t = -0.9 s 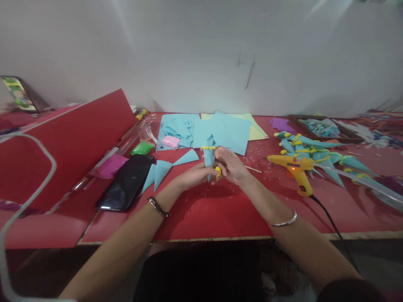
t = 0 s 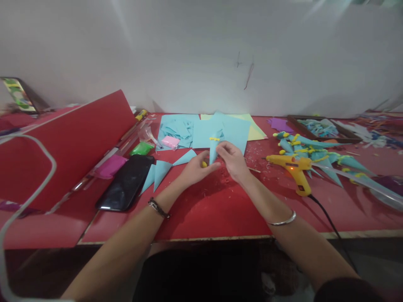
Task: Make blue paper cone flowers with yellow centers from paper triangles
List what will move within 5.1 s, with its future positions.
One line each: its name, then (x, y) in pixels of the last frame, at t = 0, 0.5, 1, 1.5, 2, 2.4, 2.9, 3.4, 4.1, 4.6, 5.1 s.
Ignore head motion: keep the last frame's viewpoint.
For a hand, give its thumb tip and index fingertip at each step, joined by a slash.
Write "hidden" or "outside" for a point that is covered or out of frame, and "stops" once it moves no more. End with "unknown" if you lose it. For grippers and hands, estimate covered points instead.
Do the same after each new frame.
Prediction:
left hand: (219, 164)/(215, 160) (211, 164)/(213, 163) (216, 158)/(218, 160) stops
right hand: (217, 146)/(218, 152) (204, 162)/(208, 162) (217, 146)/(215, 144) (219, 148)/(217, 142) (221, 149)/(219, 147) (220, 150)/(217, 147) (217, 146)/(216, 145) (217, 145)/(217, 143) (224, 140)/(222, 145) (225, 141)/(226, 149) (221, 143)/(223, 143)

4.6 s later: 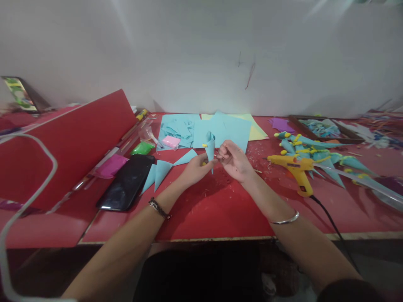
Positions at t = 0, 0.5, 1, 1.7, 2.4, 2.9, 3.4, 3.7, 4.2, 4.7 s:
blue paper cone with yellow beads: (210, 148) (210, 150) (211, 152) (211, 151) (212, 145) (206, 138) (209, 140) (208, 139) (209, 138) (217, 144)
left hand: (217, 159)/(217, 162) (215, 160)/(212, 166) (216, 161)/(209, 168) (215, 161)/(211, 165) (214, 155)/(215, 155) (208, 149)/(211, 156) (209, 151)/(213, 158) (209, 148)/(208, 161) (208, 147)/(209, 162) (214, 150)/(207, 167)
right hand: (226, 141)/(227, 149) (222, 143)/(224, 143) (216, 150)/(212, 148) (217, 148)/(217, 148) (215, 151)/(212, 150) (209, 155)/(204, 154) (209, 155)/(207, 158) (218, 145)/(218, 148) (223, 142)/(223, 146) (232, 137)/(228, 140)

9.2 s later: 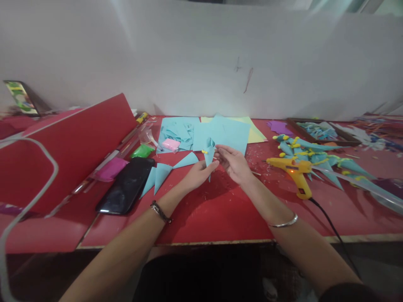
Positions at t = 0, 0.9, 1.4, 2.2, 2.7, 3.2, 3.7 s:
right hand: (219, 148)/(218, 147) (220, 147)/(219, 147) (222, 145)/(220, 146) (224, 145)/(221, 143) (214, 154)/(206, 151) (216, 153)/(207, 149) (216, 152)/(211, 151)

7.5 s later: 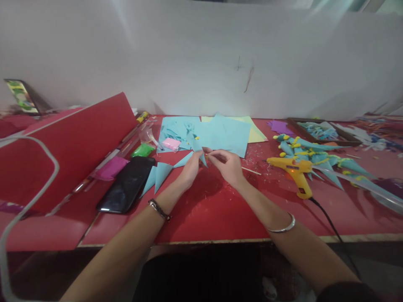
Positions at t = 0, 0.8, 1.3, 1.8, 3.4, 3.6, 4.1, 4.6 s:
left hand: (204, 152)/(212, 153) (205, 154)/(210, 158) (208, 154)/(215, 155) (208, 154)/(212, 157) (210, 157)/(214, 159) stops
right hand: (209, 157)/(207, 157) (211, 155)/(207, 154) (212, 157)/(207, 155) (217, 150)/(215, 151) (223, 144)/(218, 148) (220, 147)/(221, 141) (223, 145)/(221, 141) (224, 146)/(220, 144)

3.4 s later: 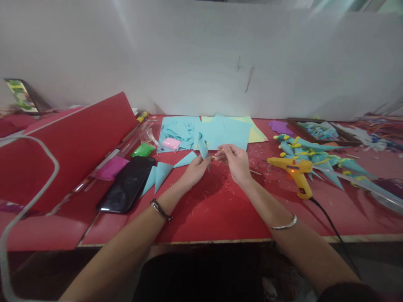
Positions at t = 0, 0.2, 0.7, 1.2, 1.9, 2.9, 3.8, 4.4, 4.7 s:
blue paper cone with yellow beads: (203, 148) (203, 148) (204, 148) (204, 148) (204, 149) (209, 151) (204, 148) (210, 152) (211, 152)
left hand: (210, 157)/(215, 159) (211, 157)/(215, 158) (211, 157)/(215, 158) (211, 157)/(215, 157) (212, 157)/(213, 162) (215, 162)/(215, 168) (211, 158)/(212, 163) (212, 164)/(210, 169) (212, 164)/(211, 169)
right hand: (223, 144)/(218, 148) (221, 147)/(221, 141) (224, 145)/(221, 141) (224, 146)/(220, 143) (222, 147)/(221, 148) (226, 145)/(222, 145) (219, 148)/(219, 147) stops

